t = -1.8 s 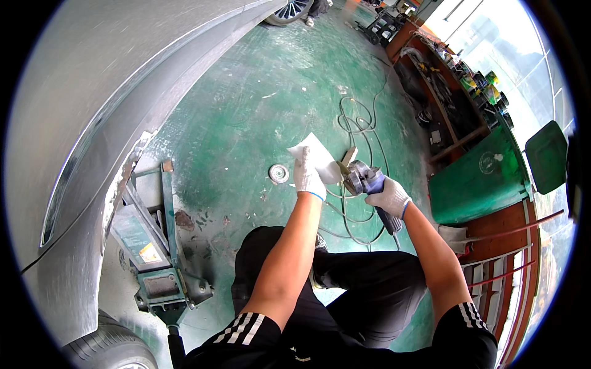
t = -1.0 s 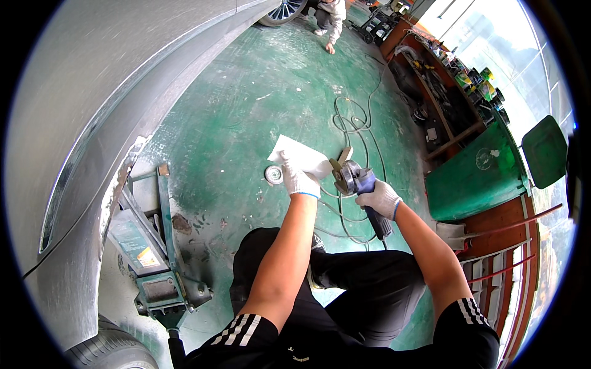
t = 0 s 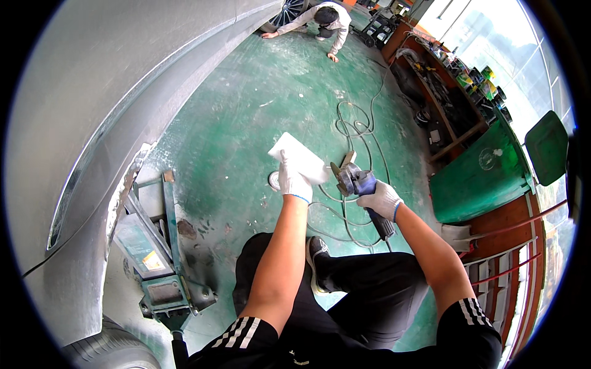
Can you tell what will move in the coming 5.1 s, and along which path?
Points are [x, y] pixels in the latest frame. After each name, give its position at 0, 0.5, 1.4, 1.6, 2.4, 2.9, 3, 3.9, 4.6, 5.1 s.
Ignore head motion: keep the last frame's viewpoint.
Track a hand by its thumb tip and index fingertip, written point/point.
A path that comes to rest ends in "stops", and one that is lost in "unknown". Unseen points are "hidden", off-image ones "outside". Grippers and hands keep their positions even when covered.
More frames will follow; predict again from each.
white sheet-metal patch: [301, 158] [310, 173] [321, 176] stops
left hand: [278, 152]/[289, 146] [295, 151]/[303, 159] [306, 156]/[313, 167] [308, 156]/[315, 165] [312, 158]/[317, 170] stops

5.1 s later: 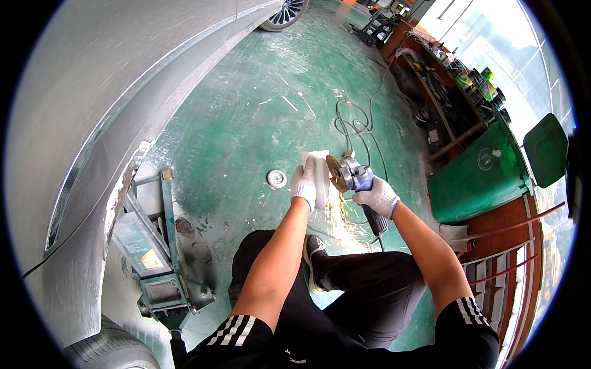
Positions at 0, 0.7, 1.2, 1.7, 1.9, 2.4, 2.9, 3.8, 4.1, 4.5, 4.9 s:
left hand: [309, 156]/[315, 169] [310, 157]/[314, 171] [312, 157]/[316, 171] [310, 157]/[314, 169] [310, 157]/[314, 169] [311, 158]/[317, 171] [312, 159]/[314, 169] [317, 161]/[314, 171] [322, 164]/[313, 174] [321, 164]/[312, 172] [307, 159]/[313, 164]
right hand: [354, 198]/[360, 192] [354, 197]/[359, 190] [354, 197]/[360, 190] [353, 197]/[359, 189] [354, 196]/[359, 188] [353, 194]/[358, 188] [353, 195]/[359, 189] [355, 194]/[362, 190] [357, 195]/[367, 185] [361, 198]/[372, 187] [357, 200]/[365, 192]

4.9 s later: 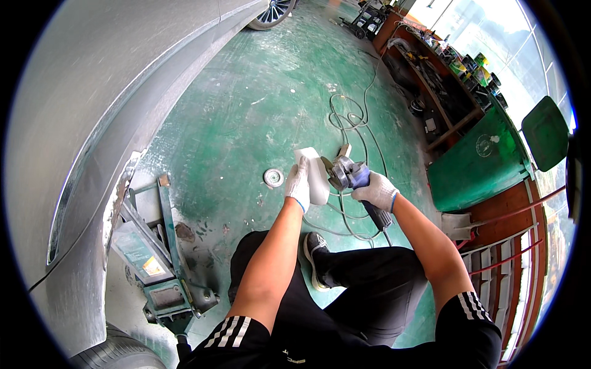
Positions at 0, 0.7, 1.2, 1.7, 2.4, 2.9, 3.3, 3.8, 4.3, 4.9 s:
white sheet-metal patch: [315, 175] [300, 166] [260, 156] [152, 202] [113, 201] [116, 191] [118, 196] [117, 195] [144, 205] [176, 180]
blue corded angle grinder: [358, 177] [361, 190] [339, 181] [275, 172] [233, 209] [233, 219] [231, 213] [230, 209] [232, 192] [254, 163]
left hand: [302, 157]/[309, 162] [282, 155]/[288, 151] [247, 154]/[244, 150] [130, 203]/[132, 198] [98, 208]/[95, 196] [104, 195]/[112, 188] [113, 190]/[114, 187] [118, 191]/[115, 188] [141, 208]/[136, 198] [157, 185]/[159, 175]
right hand: [354, 195]/[362, 187] [358, 205]/[366, 196] [342, 197]/[349, 184] [281, 184]/[283, 175] [251, 211]/[244, 202] [250, 220]/[246, 209] [248, 215]/[244, 204] [246, 213]/[242, 201] [245, 199]/[242, 187] [259, 178]/[257, 168]

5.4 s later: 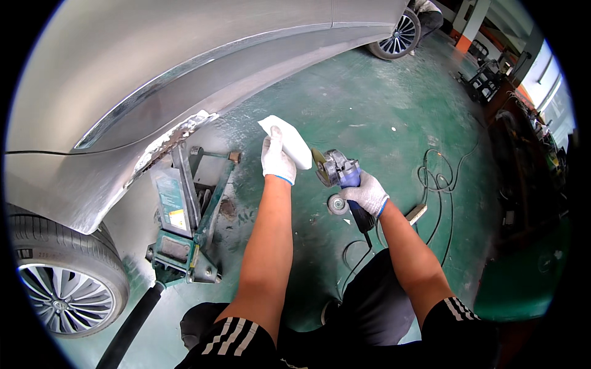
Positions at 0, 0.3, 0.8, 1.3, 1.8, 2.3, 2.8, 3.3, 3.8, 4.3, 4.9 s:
left hand: [271, 128]/[277, 127] [278, 125]/[283, 129] [276, 128]/[280, 134] [277, 131]/[281, 136] [280, 131]/[284, 136] [281, 132]/[284, 137] [281, 132]/[284, 137] [283, 133]/[286, 138] [286, 133]/[287, 138] [286, 133]/[287, 138] [280, 135]/[281, 140]

